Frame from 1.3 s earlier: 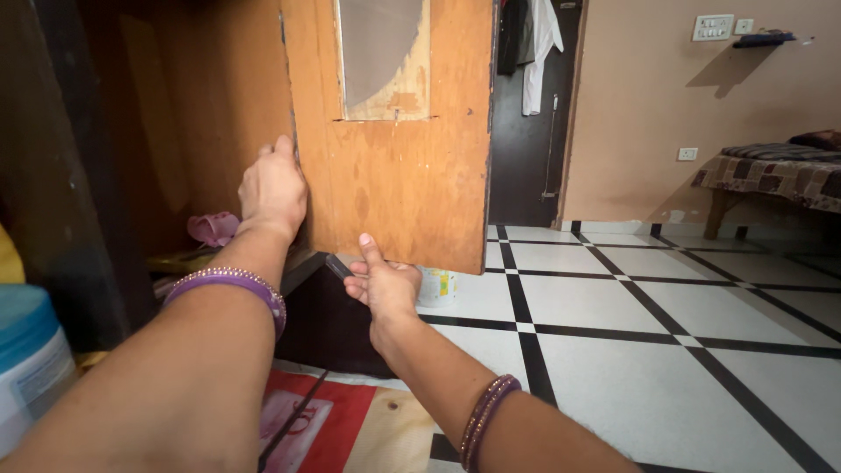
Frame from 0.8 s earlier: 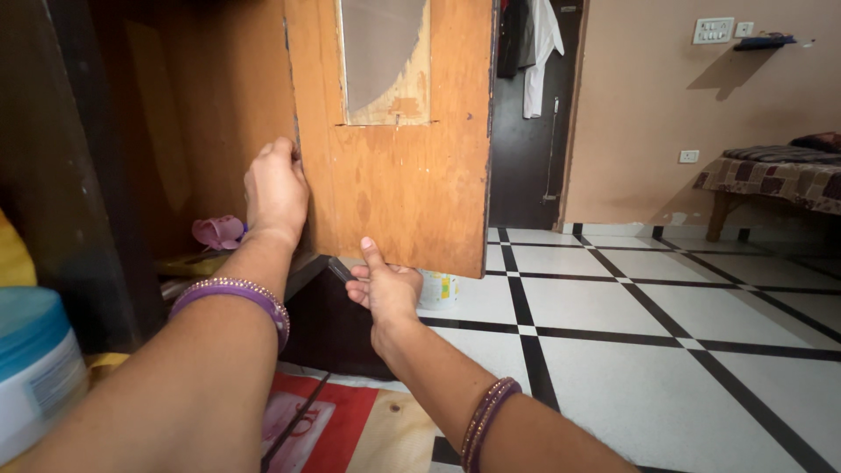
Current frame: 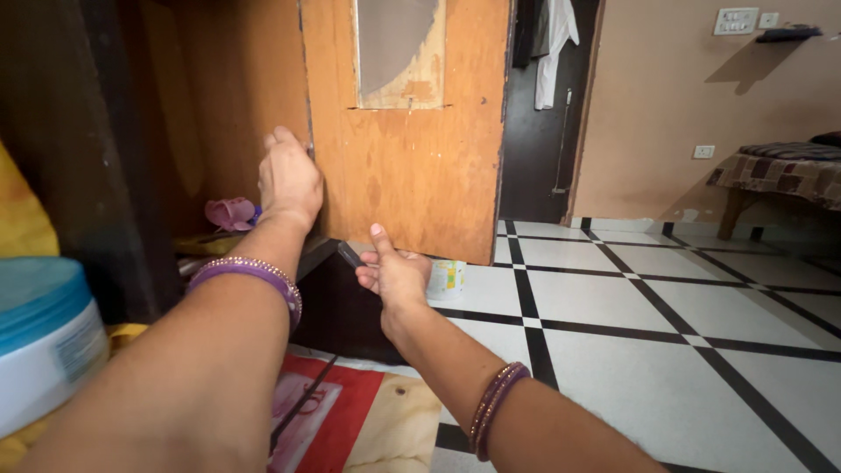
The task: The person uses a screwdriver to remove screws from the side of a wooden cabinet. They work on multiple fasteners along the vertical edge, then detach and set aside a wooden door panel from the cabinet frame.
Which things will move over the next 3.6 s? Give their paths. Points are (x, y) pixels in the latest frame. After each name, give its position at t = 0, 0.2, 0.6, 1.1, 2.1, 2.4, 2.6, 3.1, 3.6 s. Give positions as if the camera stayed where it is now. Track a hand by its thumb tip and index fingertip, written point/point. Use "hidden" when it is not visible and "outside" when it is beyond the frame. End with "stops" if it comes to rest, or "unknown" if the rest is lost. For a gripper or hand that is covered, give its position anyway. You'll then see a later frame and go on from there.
left hand: (299, 153)/(291, 144) (297, 171)/(287, 157) (300, 190)/(297, 183) (329, 233)/(323, 217) (333, 400)/(332, 396) (332, 409)/(327, 389) (324, 378)/(328, 371) (301, 315)/(305, 298) (249, 284)/(253, 283)
right hand: (374, 228)/(374, 249) (374, 227)/(375, 248) (365, 231)/(369, 250) (358, 241)/(355, 259) (346, 359)/(348, 365) (347, 367)/(345, 373) (345, 361)/(346, 368) (363, 354)/(368, 355) (443, 403)/(449, 400)

